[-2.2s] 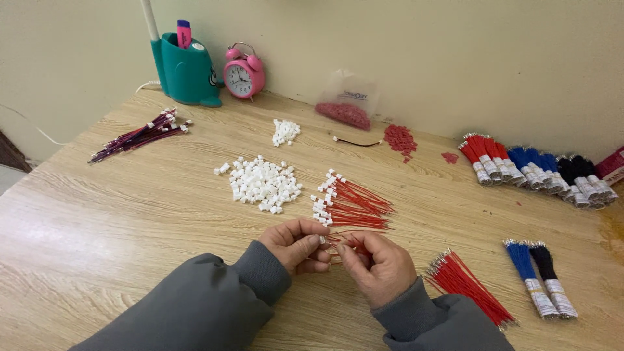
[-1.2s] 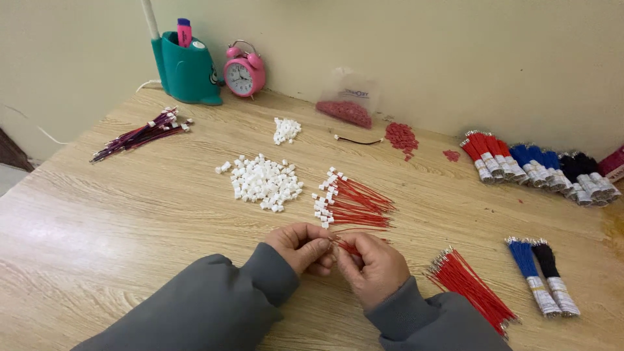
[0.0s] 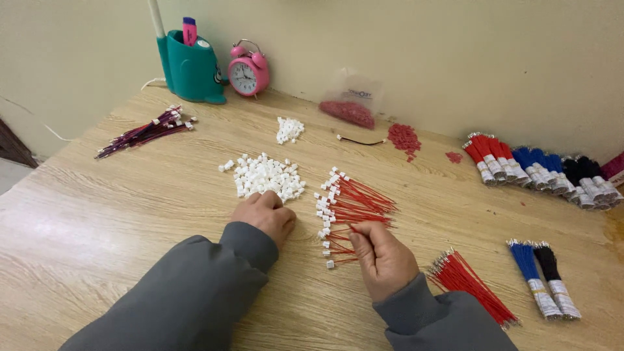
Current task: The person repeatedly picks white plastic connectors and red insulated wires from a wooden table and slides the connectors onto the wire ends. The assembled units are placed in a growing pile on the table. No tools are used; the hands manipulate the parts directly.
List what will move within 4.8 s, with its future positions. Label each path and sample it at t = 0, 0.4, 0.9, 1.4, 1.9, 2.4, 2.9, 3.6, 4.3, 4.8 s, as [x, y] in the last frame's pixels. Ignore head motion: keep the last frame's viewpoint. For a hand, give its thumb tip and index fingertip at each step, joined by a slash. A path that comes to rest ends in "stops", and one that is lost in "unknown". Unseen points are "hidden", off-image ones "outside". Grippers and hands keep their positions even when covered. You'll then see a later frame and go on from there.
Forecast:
small bunch of red wires: [356, 231] [347, 232] [350, 244] [355, 245] [358, 242] [358, 242] [356, 242] [358, 230] [349, 238] [349, 240]
white plastic connector: hidden hidden [284, 220] [284, 220] [284, 220] [284, 220] [284, 220] [284, 220] [308, 230] [324, 237]
left hand: [295, 219]/[291, 218] [313, 227]/[312, 225] [335, 240]/[339, 241] [327, 235]/[332, 225] [327, 232]/[332, 234] [325, 233]/[327, 234] [327, 236]/[328, 235] [287, 204]/[288, 187] [316, 232]/[319, 231] [321, 237]/[331, 230]
right hand: [355, 239]/[353, 232] [351, 240]/[349, 237] [345, 246]/[341, 241] [348, 245]/[349, 244] [346, 246]/[348, 249] [345, 248]/[349, 253] [346, 250]/[343, 248] [357, 236]/[349, 224] [347, 242]/[344, 245] [349, 243]/[346, 239]

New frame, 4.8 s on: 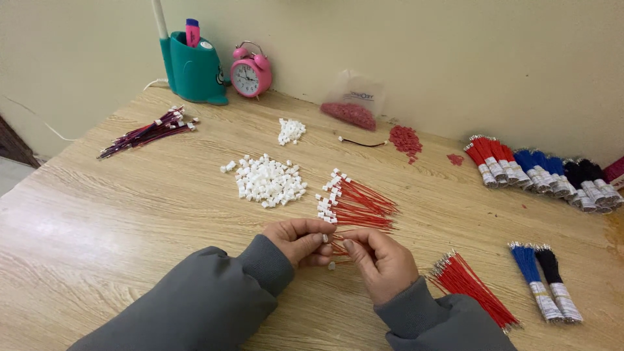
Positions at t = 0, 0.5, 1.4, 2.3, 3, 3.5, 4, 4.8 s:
small bunch of red wires: [349, 241] [354, 251] [353, 253] [356, 232] [343, 240] [345, 240] [346, 245] [349, 250]
white plastic connector: hidden hidden hidden [287, 227] [309, 231] [328, 235] [326, 241] [330, 243]
left hand: [322, 238]/[331, 230] [323, 239]/[328, 233] [330, 243]/[334, 237] [265, 221]/[275, 217] [315, 258]/[311, 249] [320, 238]/[327, 231] [320, 243]/[330, 230] [325, 241]/[332, 234]
right hand: [350, 244]/[346, 240] [343, 249]/[342, 250] [343, 252]/[343, 250] [358, 236]/[348, 228] [351, 242]/[346, 238] [349, 246]/[343, 241] [346, 248]/[344, 247] [347, 251]/[345, 254]

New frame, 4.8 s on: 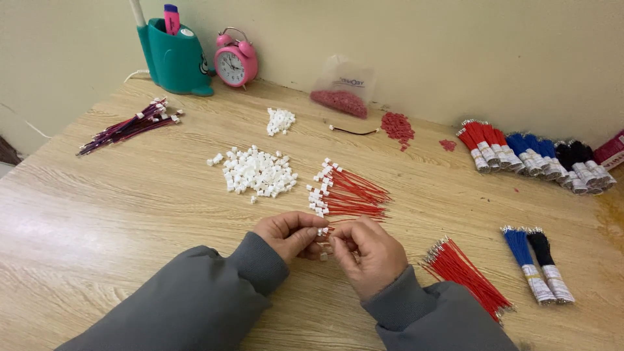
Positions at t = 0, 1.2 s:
left hand: [316, 230]/[323, 223] [269, 186]/[281, 179]
right hand: [337, 240]/[335, 243] [325, 264]/[327, 254]

